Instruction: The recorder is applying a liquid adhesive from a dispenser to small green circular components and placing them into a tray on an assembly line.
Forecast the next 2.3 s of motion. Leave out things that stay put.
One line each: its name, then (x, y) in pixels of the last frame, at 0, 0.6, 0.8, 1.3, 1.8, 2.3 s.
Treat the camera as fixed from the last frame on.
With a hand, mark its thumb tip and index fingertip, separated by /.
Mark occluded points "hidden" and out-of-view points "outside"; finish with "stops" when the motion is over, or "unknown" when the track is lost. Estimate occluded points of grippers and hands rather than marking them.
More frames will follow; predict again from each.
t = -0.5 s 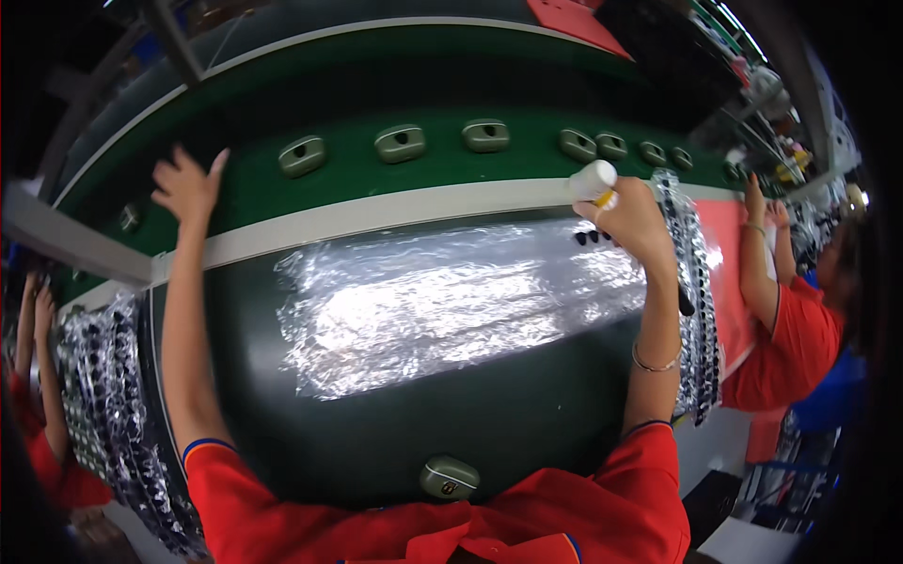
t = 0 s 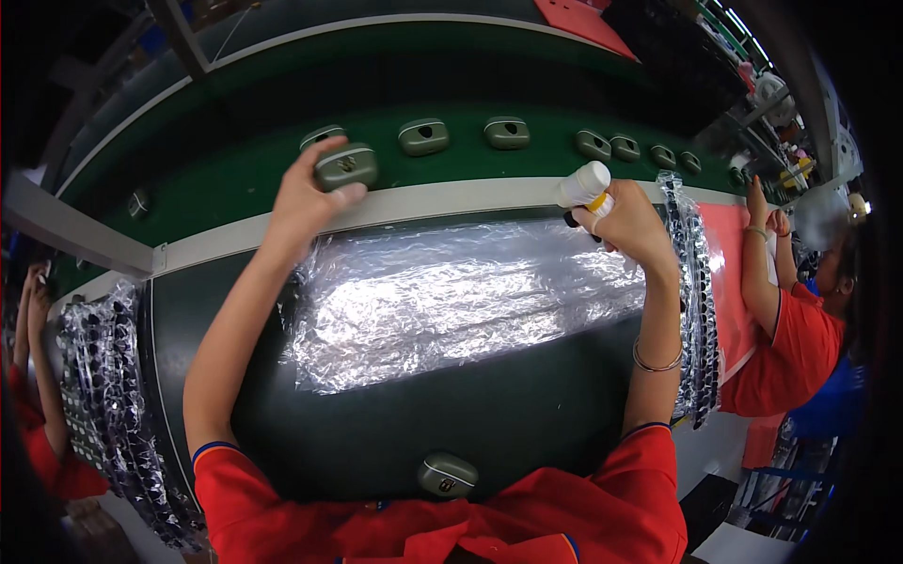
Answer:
white glue bottle with yellow label: (586, 186) (495, 238) (497, 239) (519, 249) (557, 244) (450, 271)
olive green oval case: (346, 166) (449, 262) (452, 263) (443, 251) (444, 264) (424, 289)
small black insert: (571, 219) (465, 272) (466, 271) (453, 260) (456, 272) hidden
left hand: (359, 190)/(343, 141) (473, 298)/(470, 228) (474, 301)/(471, 232) (462, 281)/(458, 224) (463, 300)/(453, 241) (440, 315)/(426, 262)
right hand: (575, 220)/(581, 207) (480, 266)/(482, 233) (479, 268)/(484, 233) (478, 281)/(487, 226) (529, 276)/(545, 205) (444, 294)/(443, 255)

